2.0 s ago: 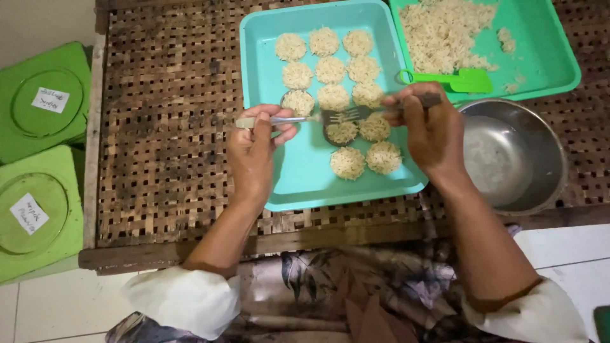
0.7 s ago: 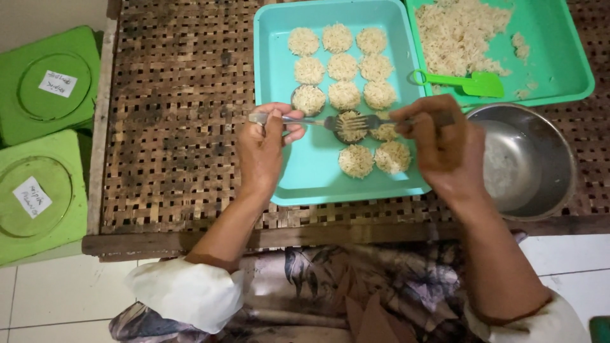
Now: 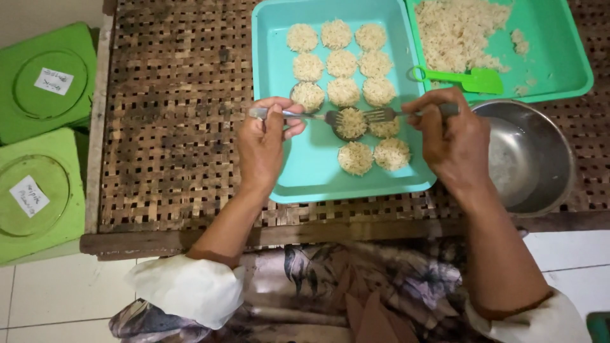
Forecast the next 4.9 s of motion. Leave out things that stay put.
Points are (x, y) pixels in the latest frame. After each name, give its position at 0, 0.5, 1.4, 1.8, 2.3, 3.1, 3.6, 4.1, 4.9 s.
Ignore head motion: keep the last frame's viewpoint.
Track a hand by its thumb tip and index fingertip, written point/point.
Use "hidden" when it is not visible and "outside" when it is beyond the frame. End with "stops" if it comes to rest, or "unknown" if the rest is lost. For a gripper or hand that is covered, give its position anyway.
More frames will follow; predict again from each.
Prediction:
silver metal fork: (296, 115) (307, 109) (293, 114) (291, 114) (288, 110) (285, 107) (292, 107) (282, 99) (246, 89)
darker metal fork: (410, 112) (403, 113) (403, 115) (397, 114) (394, 122) (384, 114) (389, 106) (401, 113) (378, 35)
left hand: (273, 107)/(287, 102) (285, 98)/(297, 94) (271, 106)/(284, 102) (270, 103)/(283, 100) (266, 102)/(280, 98) (259, 97)/(272, 93) (268, 98)/(281, 93) (256, 91)/(269, 84) (225, 85)/(235, 76)
right hand: (430, 101)/(413, 106) (415, 106)/(404, 108) (419, 107)/(404, 110) (412, 111)/(397, 111) (406, 117)/(391, 117) (393, 112)/(381, 111) (395, 103)/(384, 104) (412, 108)/(400, 110) (400, 24)/(392, 23)

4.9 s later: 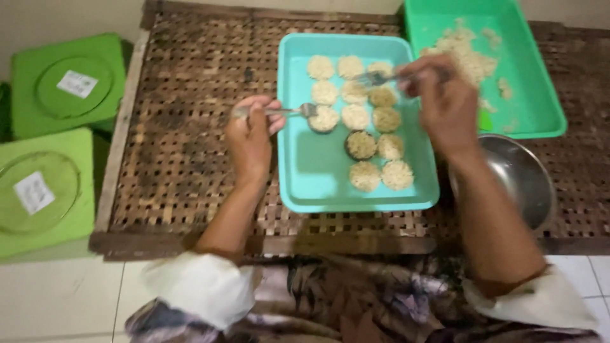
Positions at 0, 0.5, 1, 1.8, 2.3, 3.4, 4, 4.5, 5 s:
silver metal fork: (276, 111) (288, 110) (297, 116) (299, 118) (299, 119) (288, 112) (285, 118) (282, 116) (283, 121)
darker metal fork: (400, 76) (569, 102) (551, 81) (535, 87) (538, 85) (380, 100) (374, 104) (373, 111) (374, 113)
left hand: (259, 106)/(268, 99) (271, 108)/(278, 99) (278, 112)/(285, 106) (284, 112)/(290, 108) (283, 113)/(290, 108) (265, 107)/(275, 101) (264, 112)/(274, 107) (255, 110)/(265, 105) (262, 114)/(273, 110)
right hand: (420, 69)/(412, 67) (607, 87)/(605, 87) (584, 82)/(583, 73) (555, 89)/(559, 79) (570, 88)/(565, 80) (397, 88)/(387, 89) (395, 93)/(381, 96) (389, 99)/(380, 101) (395, 103)/(386, 107)

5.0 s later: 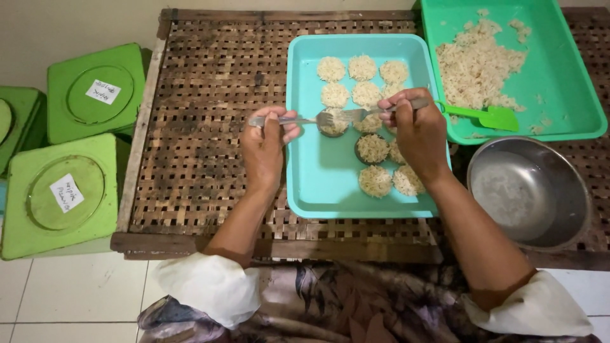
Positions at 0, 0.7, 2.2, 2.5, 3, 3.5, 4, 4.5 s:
silver metal fork: (292, 120) (298, 117) (304, 119) (296, 120) (286, 116) (289, 115) (295, 109) (302, 110)
darker metal fork: (384, 110) (379, 111) (385, 108) (375, 115) (374, 114) (405, 83) (590, 76) (577, 67)
left hand: (270, 113)/(281, 109) (276, 113)/(287, 108) (286, 112)/(297, 108) (275, 112)/(286, 109) (264, 107)/(275, 104) (271, 111)/(281, 105) (279, 105)/(287, 100) (286, 105)/(296, 102)
right hand: (406, 99)/(396, 103) (395, 101)/(384, 106) (401, 102)/(389, 104) (394, 108)/(381, 112) (390, 107)/(377, 109) (430, 74)/(408, 84) outside/(609, 70) (609, 63)/outside

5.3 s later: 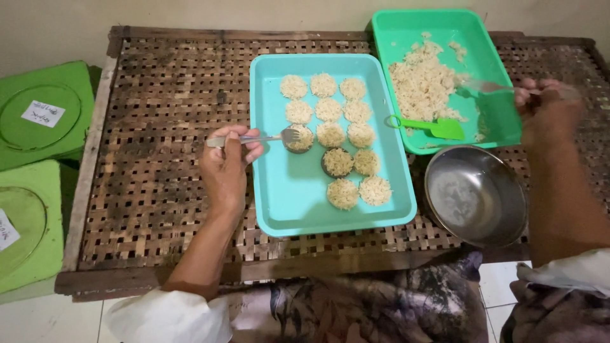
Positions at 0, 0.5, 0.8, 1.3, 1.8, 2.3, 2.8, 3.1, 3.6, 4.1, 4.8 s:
silver metal fork: (254, 138) (254, 138) (256, 139) (256, 139) (256, 139) (255, 136) (231, 122) (243, 132) (252, 138) (244, 134) (248, 139)
darker metal fork: (515, 90) (510, 84) (500, 83) (505, 92) (497, 94) (497, 85) (389, 99) (335, 124) (329, 124) stops
left hand: (235, 135)/(243, 129) (236, 135)/(244, 128) (237, 135)/(246, 128) (237, 134)/(245, 129) (237, 134)/(246, 128) (234, 133)/(243, 125) (208, 122)/(214, 113) (216, 127)/(227, 120) (229, 134)/(242, 129) (220, 131)/(232, 124) (226, 133)/(236, 128)
right hand: (543, 93)/(551, 84) (531, 84)/(532, 78) (522, 86)/(525, 75) (531, 98)/(536, 84) (514, 95)/(515, 85) (527, 89)/(528, 82) (413, 80)/(406, 84) (349, 115)/(341, 115) (342, 114)/(334, 116) (342, 118)/(332, 121) (346, 116)/(336, 120)

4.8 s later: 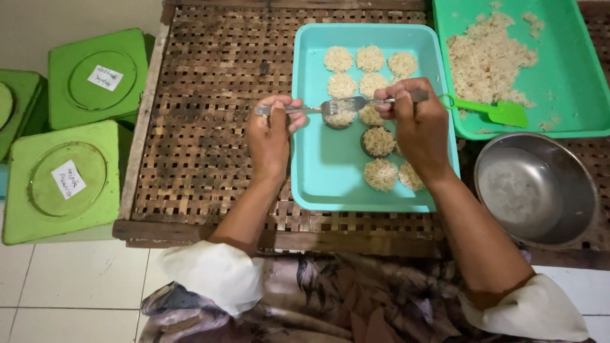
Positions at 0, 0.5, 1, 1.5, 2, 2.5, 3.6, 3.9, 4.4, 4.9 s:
silver metal fork: (297, 110) (291, 106) (292, 108) (293, 108) (294, 104) (288, 101) (300, 106) (301, 105) (298, 108) (293, 103)
darker metal fork: (384, 100) (387, 99) (383, 105) (378, 107) (374, 101) (374, 103) (371, 103) (382, 103) (376, 104) (378, 108)
left hand: (277, 102)/(287, 97) (266, 99)/(277, 95) (268, 100)/(280, 97) (270, 100)/(282, 98) (269, 98)/(280, 93) (264, 96)/(273, 90) (279, 99)/(289, 94) (277, 98)/(288, 95) (276, 100)/(286, 96) (268, 94)/(279, 91)
right hand: (403, 88)/(391, 92) (406, 88)/(395, 91) (406, 94)/(394, 98) (394, 98)/(381, 101) (391, 93)/(378, 99) (393, 94)/(381, 98) (384, 95)/(373, 100) (398, 93)/(386, 98) (395, 95)/(381, 101) (396, 99)/(382, 104)

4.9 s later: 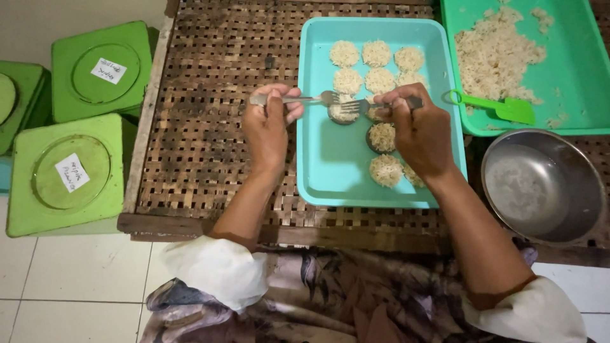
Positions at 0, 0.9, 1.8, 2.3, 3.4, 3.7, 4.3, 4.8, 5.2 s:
silver metal fork: (295, 99) (312, 100) (295, 95) (299, 99) (323, 96) (331, 95) (284, 77) stops
darker metal fork: (381, 105) (386, 100) (381, 98) (389, 99) (346, 98) (321, 91) (268, 67) stops
left hand: (271, 89)/(282, 86) (290, 90)/(301, 87) (272, 89)/(282, 85) (276, 89)/(287, 86) (341, 101)/(351, 92) (313, 90)/(328, 94) (272, 71)/(279, 58) stops
right hand: (400, 95)/(386, 100) (401, 91)/(387, 97) (397, 91)/(382, 95) (408, 90)/(397, 93) (348, 102)/(334, 86) (350, 98)/(364, 20) (338, 126)/(353, 83) (333, 113)/(356, 85) (351, 137)/(359, 110)

